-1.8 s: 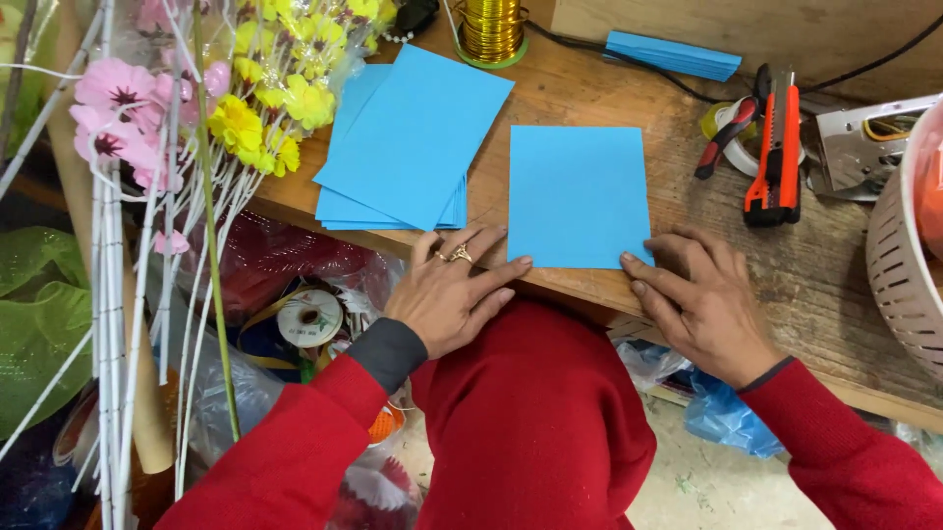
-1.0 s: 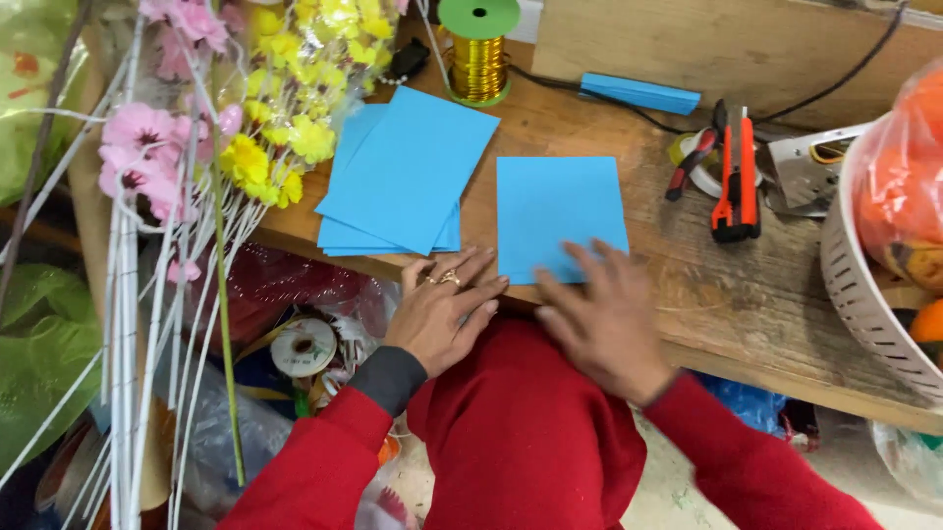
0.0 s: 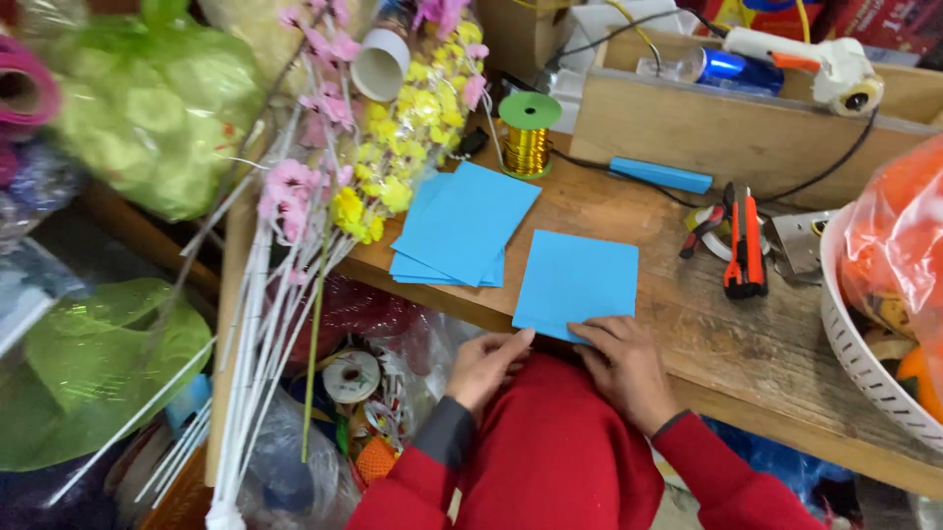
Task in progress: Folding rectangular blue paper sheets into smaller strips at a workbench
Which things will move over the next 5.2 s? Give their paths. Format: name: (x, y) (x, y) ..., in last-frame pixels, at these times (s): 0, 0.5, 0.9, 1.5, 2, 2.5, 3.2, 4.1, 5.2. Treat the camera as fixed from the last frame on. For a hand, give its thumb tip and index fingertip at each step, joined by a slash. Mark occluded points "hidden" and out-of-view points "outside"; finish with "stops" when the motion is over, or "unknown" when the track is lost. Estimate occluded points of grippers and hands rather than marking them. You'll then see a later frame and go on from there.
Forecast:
blue paper sheet: (578, 284) (590, 225) (573, 264) (588, 259) stops
left hand: (534, 333)/(525, 344) (586, 296)/(580, 293) (561, 311)/(570, 301) (574, 297)/(575, 292) (574, 306)/(570, 301) (572, 318)/(577, 300) (563, 323)/(578, 306) (552, 322)/(575, 304) (528, 324)/(529, 293)
right hand: (576, 349)/(570, 328) (603, 284)/(613, 239) (624, 317)/(629, 290) (616, 297)/(615, 287) (614, 306)/(615, 297) (613, 305)/(612, 300) (615, 321)/(602, 299) (665, 328)/(658, 299) (624, 333)/(613, 306)

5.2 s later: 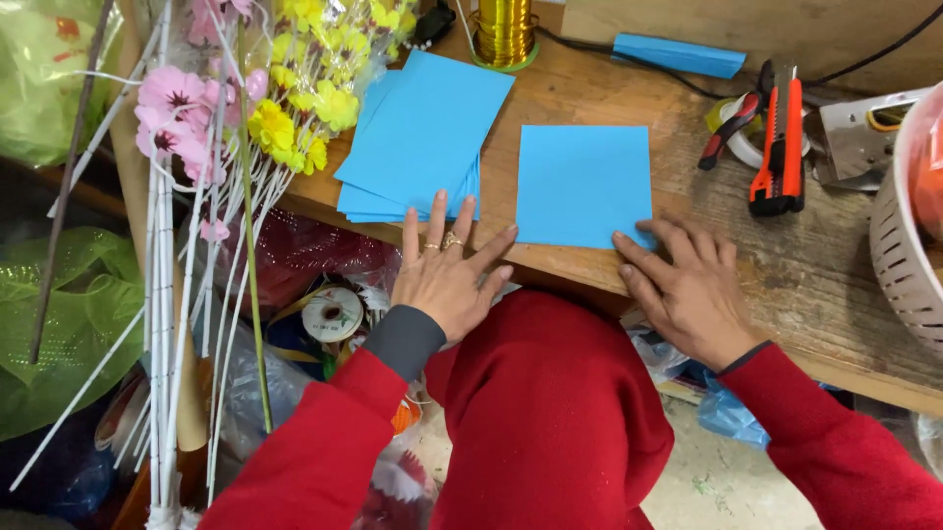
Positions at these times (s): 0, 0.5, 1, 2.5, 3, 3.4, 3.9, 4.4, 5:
blue paper sheet: (585, 187) (569, 219) (587, 183) (594, 194) stops
left hand: (510, 271)/(511, 230) (537, 267)/(524, 283) (568, 226)/(576, 200) (560, 241)/(563, 233) (537, 265)/(555, 241) (516, 246)/(535, 231) (512, 252)/(530, 236) (525, 270)/(548, 235) (524, 273)/(546, 237)
right hand: (626, 271)/(613, 239) (580, 296)/(573, 275) (623, 247)/(617, 219) (631, 248)/(631, 235) (630, 252)/(607, 235) (595, 260)/(565, 246) (590, 261)/(564, 246) (573, 268)/(558, 244) (574, 271)/(562, 238)

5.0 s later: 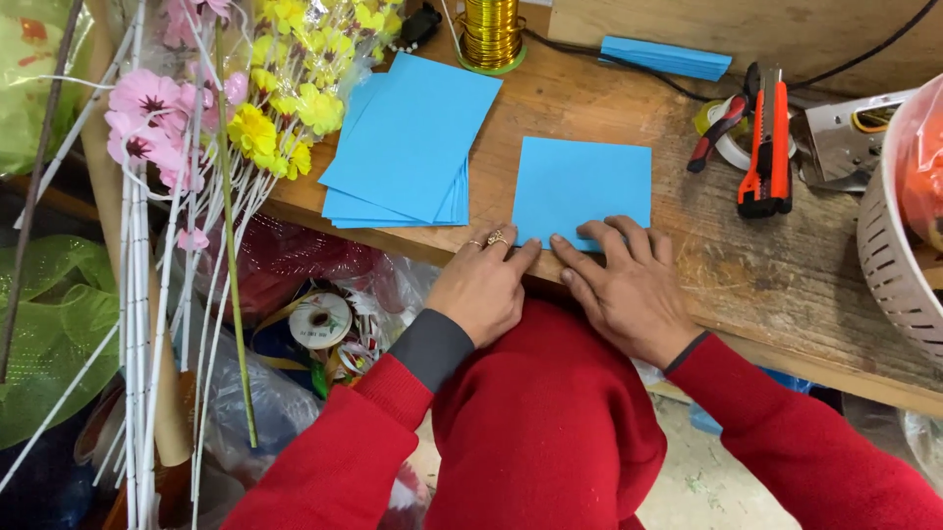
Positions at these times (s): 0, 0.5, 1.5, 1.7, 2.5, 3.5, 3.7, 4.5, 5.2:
blue paper sheet: (582, 194) (583, 195) (584, 195) (586, 195) (571, 226) (581, 204) stops
left hand: (517, 278)/(538, 241) (514, 279)/(536, 242) (592, 283)/(585, 236) (583, 275)/(578, 237) (540, 258)/(526, 285) (544, 248)/(550, 246) (551, 249)/(550, 247) (557, 250)/(551, 250) (539, 274)/(562, 254)
right hand: (567, 276)/(555, 242) (610, 279)/(591, 246) (605, 283)/(601, 241) (614, 280)/(602, 238) (569, 288)/(568, 265) (623, 259)/(619, 240) (628, 256)/(623, 245) (627, 258)/(620, 241) (610, 275)/(590, 256)

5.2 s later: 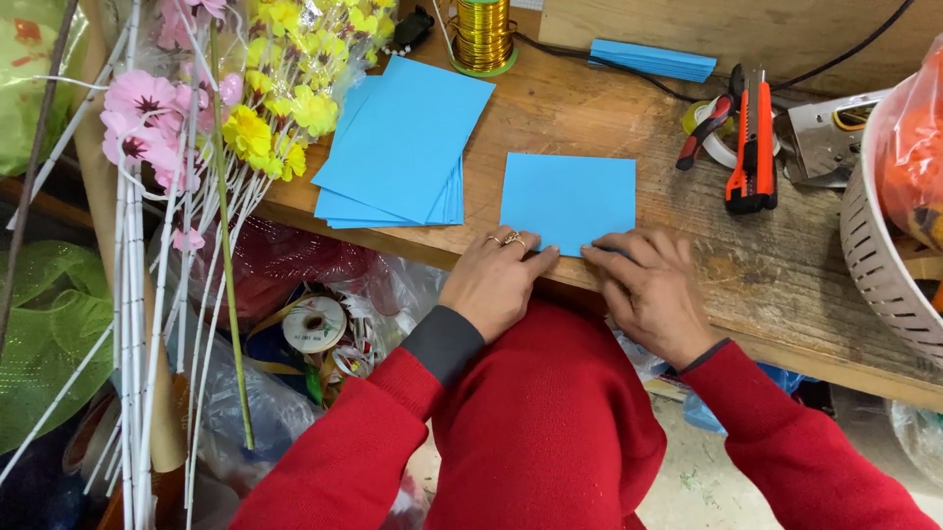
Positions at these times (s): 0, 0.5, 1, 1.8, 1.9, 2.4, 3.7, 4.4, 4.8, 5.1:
blue paper sheet: (569, 206) (568, 209) (569, 209) (564, 211) (566, 211) (547, 228) (569, 216) stops
left hand: (532, 274)/(554, 254) (527, 276)/(550, 258) (569, 286)/(571, 248) (494, 282)/(505, 241) (490, 280)/(501, 240) (515, 272)/(498, 276) (552, 261)/(564, 251) (552, 249)/(553, 243) stops
right hand: (602, 273)/(583, 255) (596, 278)/(580, 255) (640, 284)/(631, 268) (642, 287)/(628, 263) (643, 287)/(627, 262) (562, 288)/(556, 253) (621, 264)/(619, 250) (607, 246)/(603, 235) (604, 248)/(600, 238) (598, 255)/(584, 239)

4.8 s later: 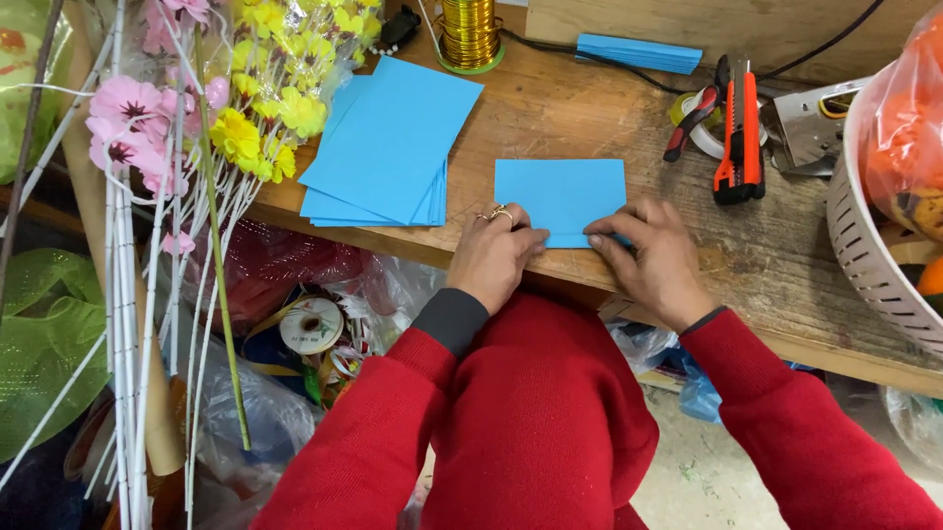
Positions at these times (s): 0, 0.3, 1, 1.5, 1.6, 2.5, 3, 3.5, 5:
blue paper sheet: (560, 203) (559, 203) (561, 202) (560, 202) (560, 202) (561, 202) (560, 206) (554, 202) (615, 191)
left hand: (545, 243)/(546, 238) (544, 242)/(545, 243) (510, 240)/(516, 242) (548, 265)/(549, 249) (547, 264)/(550, 250) (618, 282)/(608, 238) (497, 274)/(504, 240) (493, 290)/(469, 268) (536, 223)/(546, 213)
right hand: (595, 240)/(592, 230) (589, 246)/(575, 231) (592, 254)/(564, 247) (586, 265)/(566, 238) (582, 268)/(563, 242) (636, 268)/(626, 253) (638, 269)/(625, 251) (560, 282)/(563, 228) (628, 241)/(672, 156)

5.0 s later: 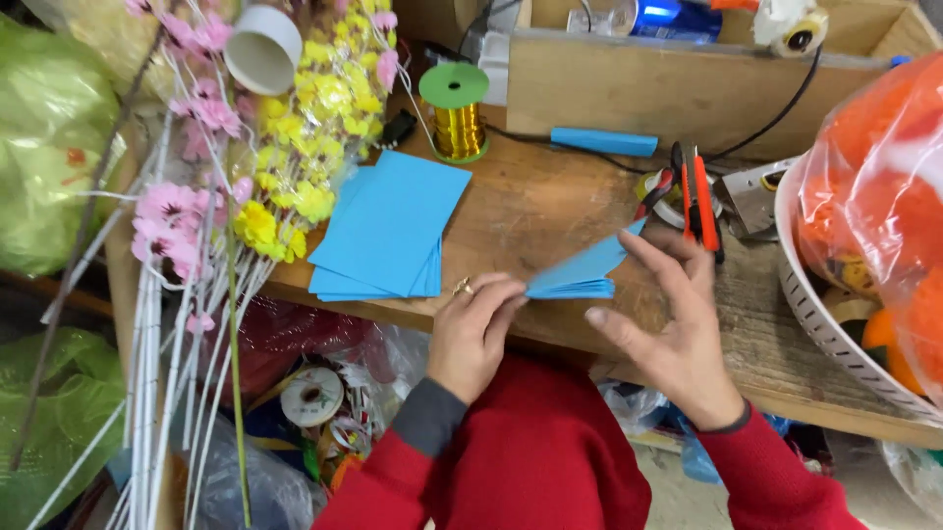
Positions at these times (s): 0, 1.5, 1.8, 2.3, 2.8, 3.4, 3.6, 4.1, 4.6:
blue paper sheet: (581, 271) (593, 436) (578, 452) (572, 518) outside (520, 258) (515, 283) stops
left hand: (516, 299)/(524, 290) (494, 438)/(527, 432) (486, 475)/(473, 412) outside/(577, 497) outside/(616, 486) (501, 291)/(512, 282) (497, 317)/(506, 310) (503, 316)/(507, 303) (505, 315)/(508, 305)
right hand: (595, 314)/(623, 242) (661, 501)/(668, 474) (658, 443)/(655, 419) (625, 480)/(603, 459) (637, 472)/(624, 452) (562, 298)/(548, 296) (553, 320)/(545, 314) (566, 300)/(557, 285) (574, 306)/(567, 296)

